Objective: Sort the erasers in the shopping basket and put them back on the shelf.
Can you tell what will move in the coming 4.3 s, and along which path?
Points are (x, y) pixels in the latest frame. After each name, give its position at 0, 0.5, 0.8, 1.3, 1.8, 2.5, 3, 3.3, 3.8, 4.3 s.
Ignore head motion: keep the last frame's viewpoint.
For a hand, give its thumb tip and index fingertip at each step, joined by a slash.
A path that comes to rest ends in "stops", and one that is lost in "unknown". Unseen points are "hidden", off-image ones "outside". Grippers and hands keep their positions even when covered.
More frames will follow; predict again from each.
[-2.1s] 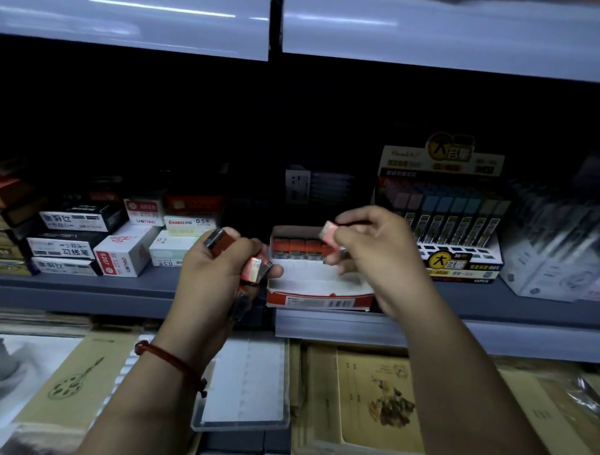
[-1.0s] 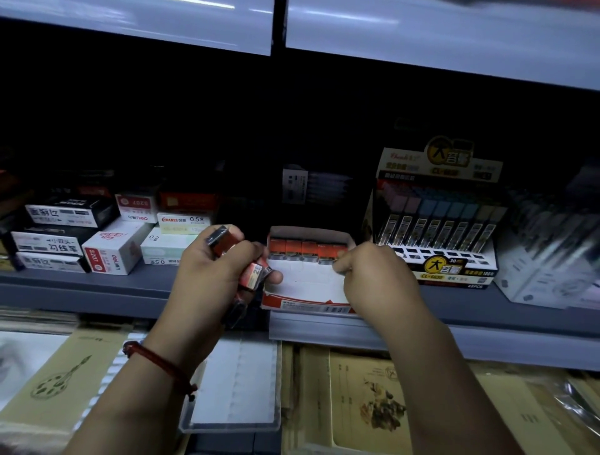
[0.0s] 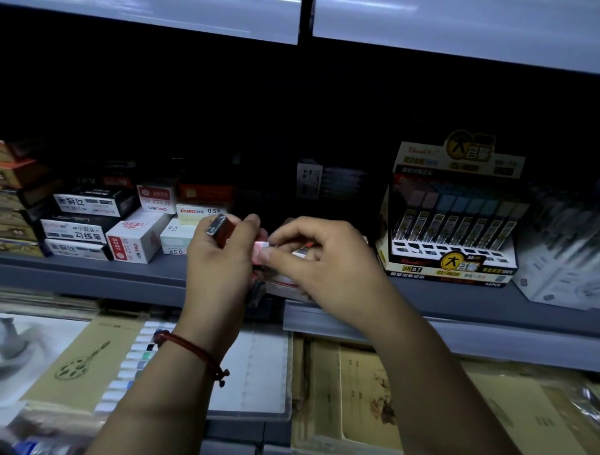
first bunch of red erasers: (239, 253) (241, 259) (238, 260) (249, 266) (248, 270) (249, 271) (256, 285) (238, 275) (243, 271) (246, 282)
red wrapped eraser: (262, 252) (269, 255) (310, 253) (300, 265) (297, 251) (293, 245) (293, 250) stops
red wrapped eraser: hidden hidden hidden hidden hidden (237, 237) (307, 208) (316, 254) (308, 255) hidden
red wrapped eraser: hidden hidden hidden hidden hidden hidden hidden (246, 263) (249, 257) (253, 251)
left hand: (255, 216)/(252, 225) (260, 215)/(262, 227) (256, 226)/(236, 243) (270, 228)/(259, 242) (266, 237)/(254, 245) (271, 245)/(276, 226) (274, 242)/(275, 220) (248, 233)/(259, 233) (243, 215)/(255, 239) (242, 212)/(266, 246)
right hand: (261, 250)/(266, 249) (281, 255)/(285, 256) (320, 250)/(323, 252) (312, 253)/(321, 263) (300, 240)/(314, 253) (296, 235)/(291, 231) (305, 199)/(306, 200) (316, 250)/(324, 237) (315, 265)/(312, 260) (255, 247)/(260, 250)

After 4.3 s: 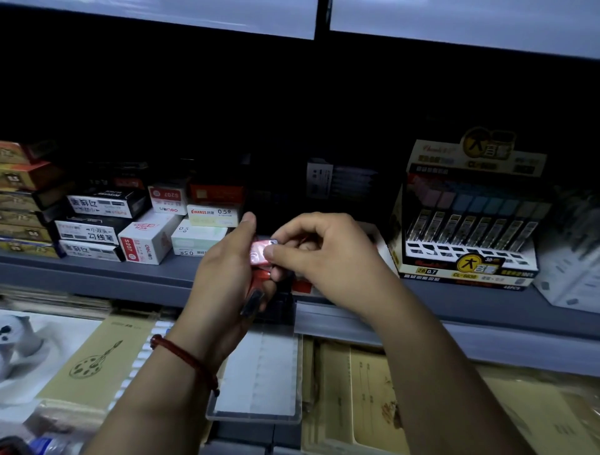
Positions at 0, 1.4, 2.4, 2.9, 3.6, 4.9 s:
first bunch of red erasers: (257, 284) (271, 280) (264, 282) (256, 278) (258, 270) hidden
red wrapped eraser: (263, 252) (339, 258) stops
red wrapped eraser: hidden (293, 245) (358, 258) hidden hidden (356, 260)
red wrapped eraser: hidden hidden hidden hidden (268, 272) (378, 259)
left hand: (253, 213)/(277, 247) (287, 241)/(303, 246) (260, 226)/(272, 236) (238, 224)/(255, 231) (242, 229)/(258, 228) (274, 227)/(299, 232)
right hand: (266, 249)/(271, 251) (338, 257)/(339, 240) (370, 255)/(369, 260) (282, 248)/(289, 248) (275, 272)/(274, 260) (388, 244)/(374, 239)

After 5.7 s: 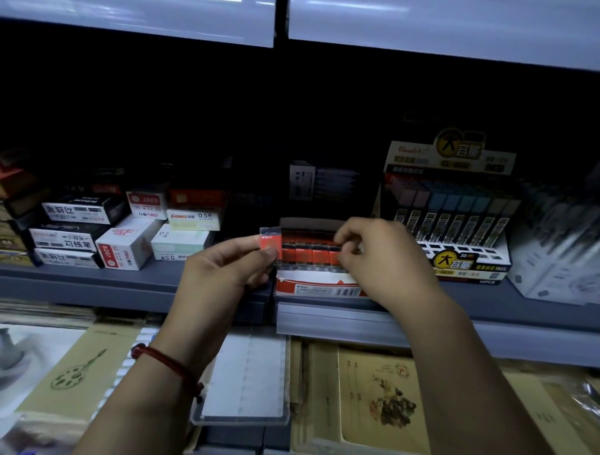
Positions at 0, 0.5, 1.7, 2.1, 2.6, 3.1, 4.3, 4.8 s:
red wrapped eraser: (271, 244) (300, 266) hidden hidden hidden hidden hidden hidden
left hand: (272, 252)/(278, 243) (289, 283)/(277, 254) (173, 393)/(143, 304) outside outside outside outside outside
right hand: (349, 246)/(334, 242) (301, 254)/(307, 249) (211, 381)/(226, 298) outside outside outside outside outside

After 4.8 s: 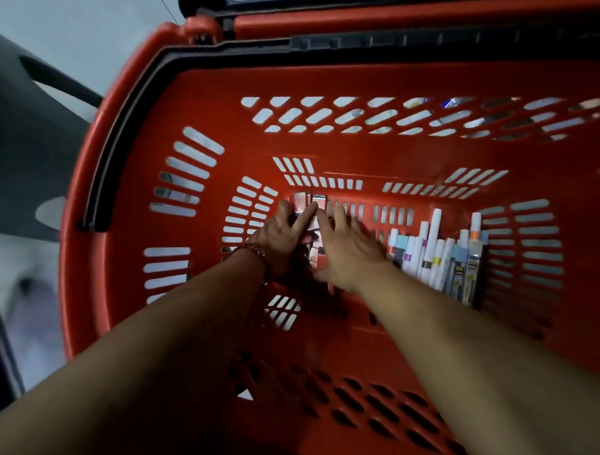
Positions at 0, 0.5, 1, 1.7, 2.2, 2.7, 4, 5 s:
second bunch of red erasers: hidden hidden (295, 248) (299, 230) (296, 223) (292, 223) (291, 229) (293, 233)
left hand: (300, 265)/(312, 200) (297, 261)/(305, 209) (299, 265)/(303, 237) (307, 256)/(313, 227) (308, 243)/(310, 237) (305, 238)/(309, 232) (313, 218)/(314, 221) (318, 217)/(316, 224)
right hand: (314, 277)/(318, 209) (324, 287)/(323, 230) (324, 292)/(321, 257) (327, 213)/(327, 223) (331, 238)/(316, 232) (321, 230)/(321, 230) (321, 226)/(317, 219) (314, 229)/(313, 221)

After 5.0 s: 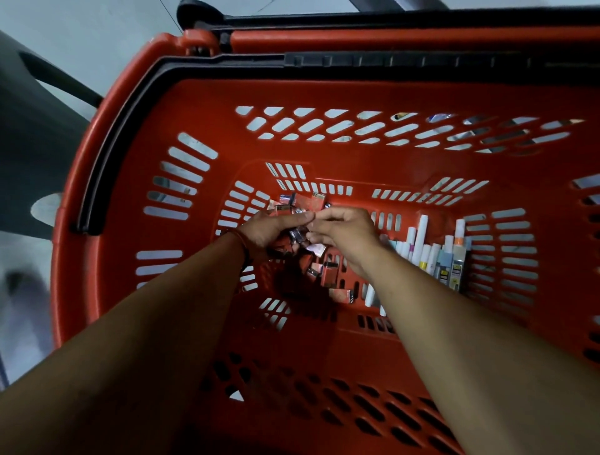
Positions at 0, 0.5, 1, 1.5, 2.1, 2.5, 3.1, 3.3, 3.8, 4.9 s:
second bunch of red erasers: (290, 232) (298, 207) (379, 175) hidden hidden hidden hidden hidden hidden hidden
left hand: (315, 216)/(313, 224) (321, 214)/(311, 215) (425, 210)/(402, 185) unknown
right hand: (311, 228)/(310, 221) (331, 213)/(335, 200) (481, 227)/(491, 151) unknown

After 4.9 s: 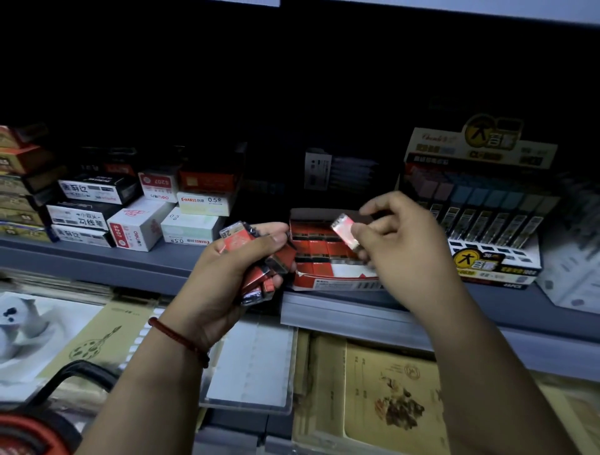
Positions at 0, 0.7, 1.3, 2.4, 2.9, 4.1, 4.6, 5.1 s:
red wrapped eraser: (347, 232) (342, 268) hidden (342, 272) (342, 272) (342, 272) (342, 272) hidden
red wrapped eraser: hidden hidden (285, 249) (363, 269) hidden (361, 273) (361, 273) hidden
red wrapped eraser: hidden hidden hidden hidden (284, 249) (380, 266) (374, 276) hidden
left hand: (284, 241)/(291, 233) (280, 240)/(284, 225) (273, 234)/(279, 223) (273, 243)/(281, 229) (277, 254)/(283, 230) (278, 257)/(285, 231) (275, 246)/(280, 227) (272, 231)/(278, 226)
right hand: (357, 226)/(357, 218) (352, 257)/(356, 271) (286, 245)/(294, 224) (370, 254)/(360, 259) (304, 243)/(298, 233) (387, 252)/(370, 254) (374, 266)/(367, 268) (278, 253)/(281, 249)

